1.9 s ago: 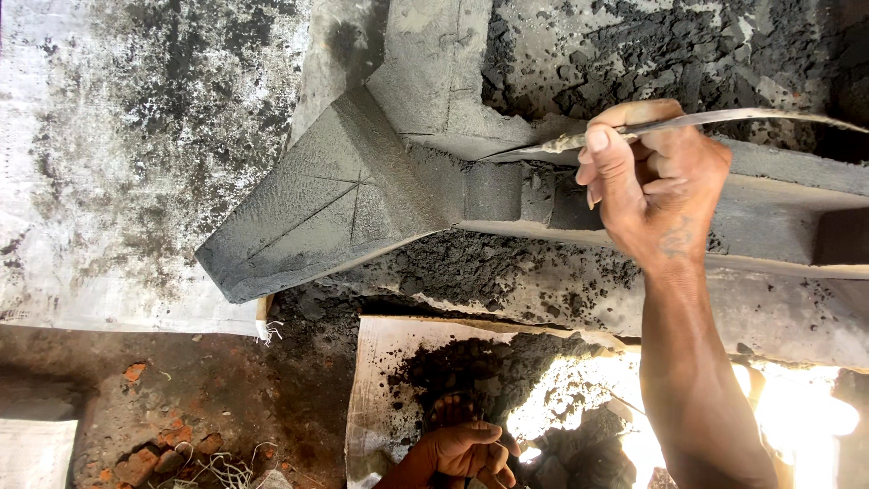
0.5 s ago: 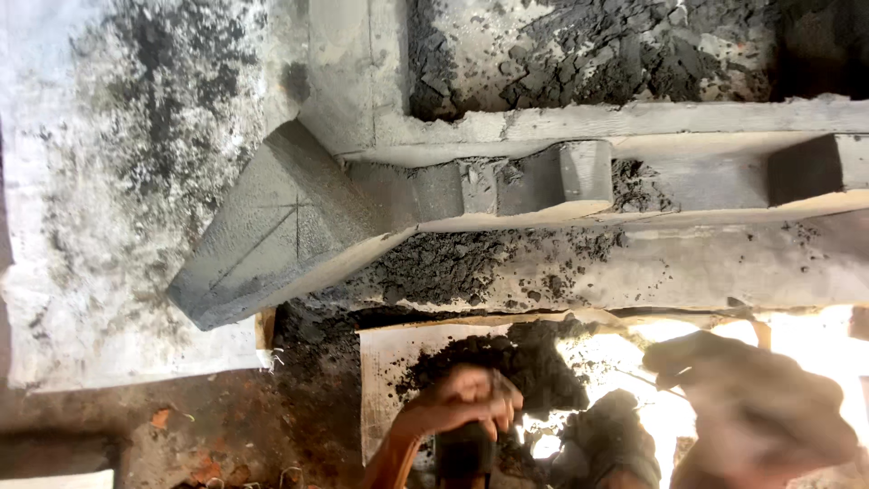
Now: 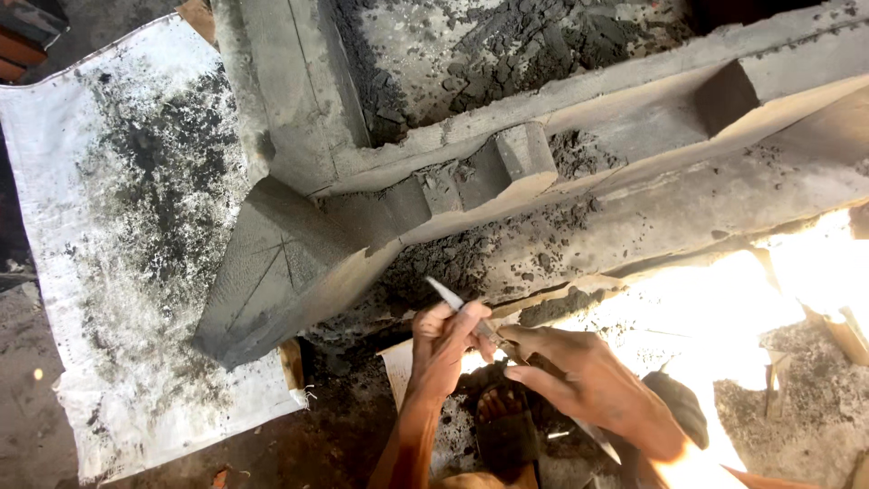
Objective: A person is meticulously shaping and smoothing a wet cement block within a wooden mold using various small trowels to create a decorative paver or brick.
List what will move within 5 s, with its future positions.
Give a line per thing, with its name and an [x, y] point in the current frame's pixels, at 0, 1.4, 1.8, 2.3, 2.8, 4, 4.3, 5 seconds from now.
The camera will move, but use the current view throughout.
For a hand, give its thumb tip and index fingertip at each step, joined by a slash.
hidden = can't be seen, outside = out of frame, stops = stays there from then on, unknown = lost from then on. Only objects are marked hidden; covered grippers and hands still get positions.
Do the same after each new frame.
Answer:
slim double-ended metal sculpting trowel: [519, 364] [476, 267] [517, 344] [481, 274] [491, 278] [482, 264] [485, 261] [515, 312]
left hand: [475, 312]/[489, 317] [458, 229]/[467, 219] [455, 245]/[476, 250] [466, 243]/[478, 234] [474, 233]/[482, 225] [460, 224]/[472, 218] [464, 222]/[476, 217] [465, 239]/[484, 237]
right hand: [521, 367]/[500, 331] [465, 256]/[457, 232] [504, 338]/[494, 308] [472, 273]/[464, 249] [482, 262]/[472, 239] [475, 252]/[463, 225] [480, 255]/[469, 228] [502, 309]/[490, 279]

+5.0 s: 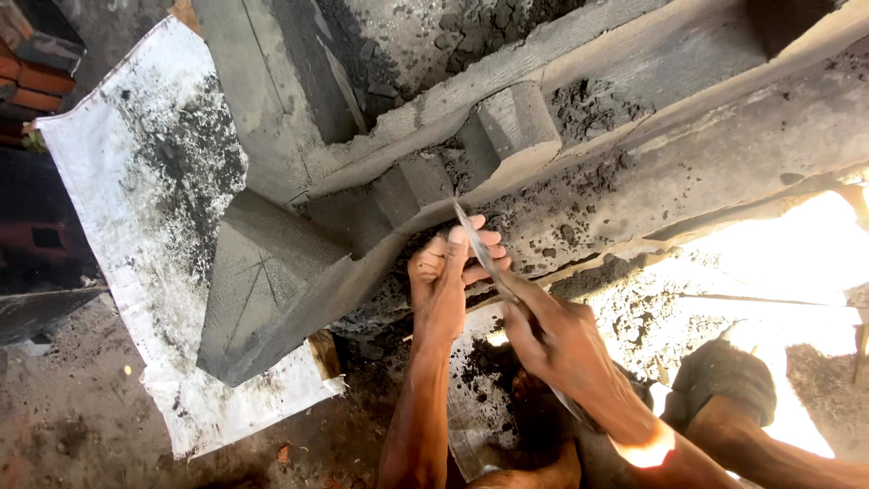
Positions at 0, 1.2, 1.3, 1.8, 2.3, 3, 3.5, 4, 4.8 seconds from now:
slim double-ended metal sculpting trowel: [523, 312] [532, 301] [515, 260] [493, 257] [512, 259] [512, 281] [485, 260] [486, 258] [489, 252]
left hand: [461, 235]/[486, 227] [491, 229]/[515, 227] [501, 223]/[521, 215] [472, 219]/[490, 212] [494, 223]/[515, 212] [471, 236]/[497, 230] [470, 217]/[484, 207] [471, 212]/[484, 205] [473, 214]/[493, 203]
right hand: [508, 310]/[493, 277] [526, 299]/[517, 269] [508, 267]/[503, 240] [481, 257]/[471, 227] [507, 261]/[499, 230] [508, 290]/[497, 255] [481, 252]/[466, 233] [482, 248]/[467, 231] [486, 255]/[476, 233]

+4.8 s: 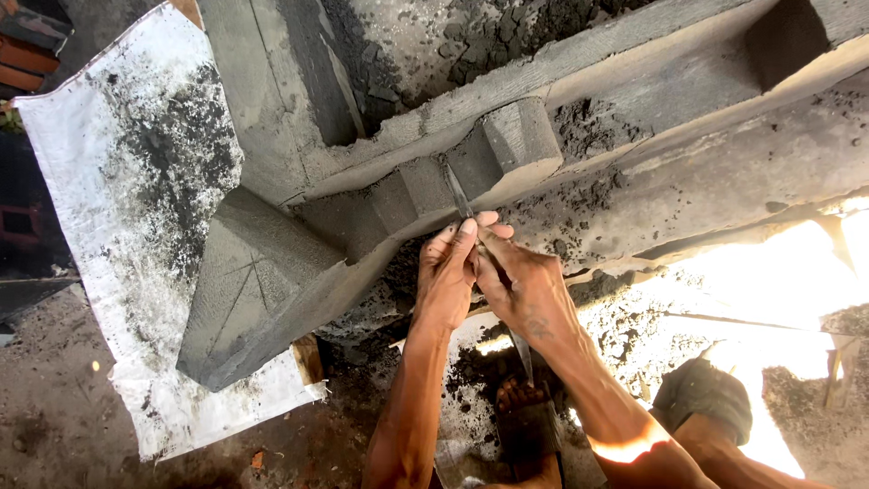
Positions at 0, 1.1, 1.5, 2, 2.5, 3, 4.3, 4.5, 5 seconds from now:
slim double-ended metal sculpting trowel: [489, 265] [481, 272] [496, 281] [500, 289] [593, 297] [518, 398] [648, 342] [618, 395] [557, 289]
left hand: [474, 226]/[494, 215] [467, 226]/[485, 221] [481, 233]/[502, 230] [471, 231]/[496, 228] [477, 305]/[505, 301] [445, 332]/[469, 309] [535, 346]/[544, 322] [517, 292]/[544, 300] [528, 253]/[546, 249]
right hand: [486, 268]/[477, 245] [479, 267]/[464, 247] [496, 278]/[486, 249] [496, 295]/[482, 259] [560, 319]/[554, 330] [509, 418]/[506, 381] [654, 363]/[618, 333] [609, 407]/[580, 373] [547, 297]/[531, 259]

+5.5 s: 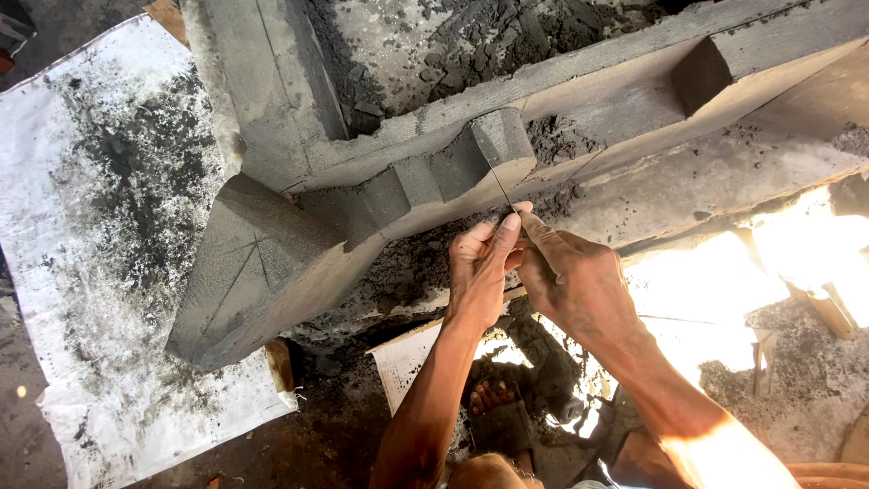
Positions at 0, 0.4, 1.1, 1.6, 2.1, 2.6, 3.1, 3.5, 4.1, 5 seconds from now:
slim double-ended metal sculpting trowel: [540, 255] [539, 251] [509, 248] [531, 259] [527, 236] [520, 239] [522, 236] [519, 232] [521, 236] [514, 236]
left hand: [520, 218]/[527, 208] [521, 214]/[527, 202] [493, 220]/[496, 211] [512, 228]/[525, 217] [508, 204]/[520, 199] [501, 209]/[510, 200] [497, 206]/[518, 200] [497, 200]/[518, 194] [501, 201]/[519, 194] [488, 201]/[505, 197]
right hand: [533, 253]/[518, 219] [532, 252]/[521, 220] [505, 246]/[496, 220] [521, 259]/[514, 235] [518, 238]/[510, 208] [510, 236]/[505, 207] [516, 246]/[509, 217] [512, 237]/[506, 205] [516, 246]/[513, 224] [504, 235]/[499, 206]

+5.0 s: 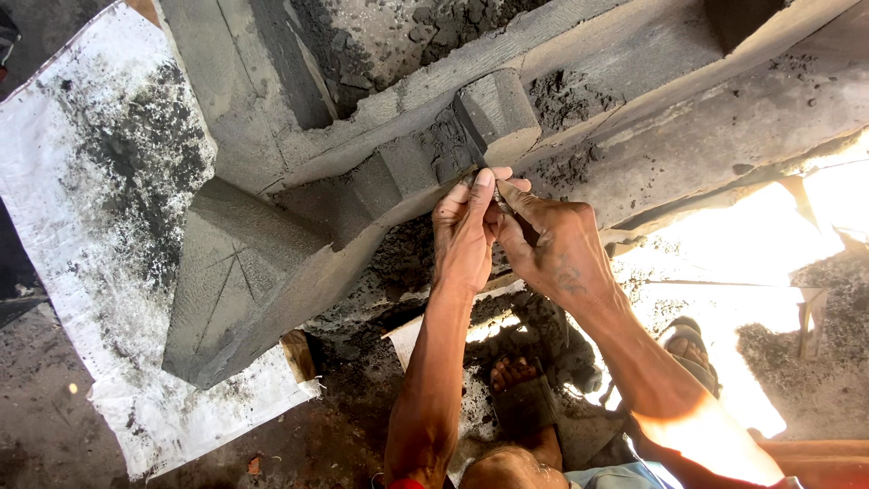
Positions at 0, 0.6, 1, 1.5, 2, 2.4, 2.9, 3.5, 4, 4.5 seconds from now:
slim double-ended metal sculpting trowel: [516, 217] [524, 216] [511, 217] [546, 271] [517, 232] [524, 269] [509, 232] [480, 245] [524, 283] [485, 243]
left hand: [486, 178]/[505, 171] [493, 178]/[524, 165] [484, 180]/[507, 174] [484, 197]/[524, 194] [486, 199]/[506, 188] [470, 199]/[495, 194] [485, 201]/[500, 192] [457, 207]/[469, 200] [483, 232]/[508, 227] [457, 207]/[472, 198]
right hand: [503, 218]/[495, 185] [517, 225]/[507, 196] [510, 225]/[500, 196] [535, 268]/[522, 238] [511, 231]/[502, 209] [517, 267]/[502, 244] [503, 236]/[496, 211] [477, 240]/[467, 216] [517, 284]/[506, 262] [479, 238]/[468, 211]

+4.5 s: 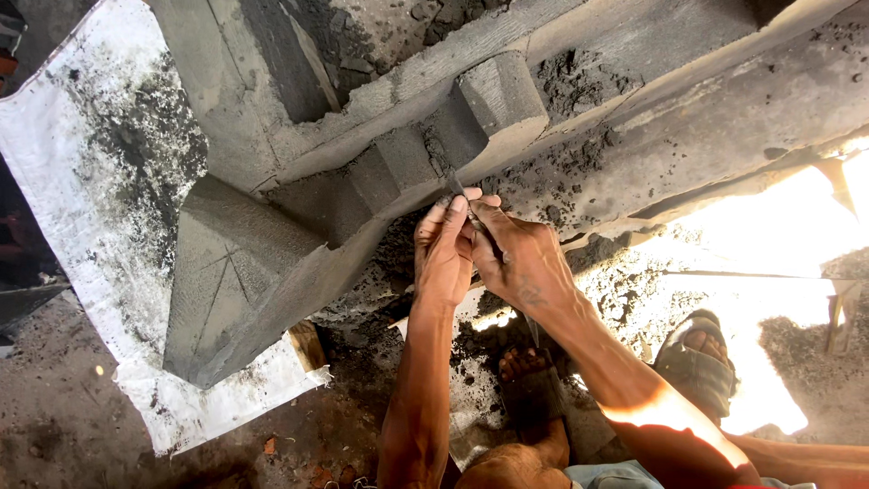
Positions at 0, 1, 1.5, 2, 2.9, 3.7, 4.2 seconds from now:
slim double-ended metal sculpting trowel: [489, 242] [511, 293] [481, 258] [497, 261] [497, 223] [523, 302] [475, 241]
left hand: [460, 204]/[476, 193] [463, 214]/[491, 215] [460, 218]/[475, 204] [469, 217]/[490, 206] [482, 189]/[493, 175] [455, 206]/[483, 202] [458, 199]/[473, 186]
right hand: [482, 238]/[471, 209] [502, 288]/[492, 263] [471, 255]/[460, 231] [488, 261]/[475, 230] [497, 232]/[489, 204] [510, 290]/[496, 265] [463, 234]/[450, 217]

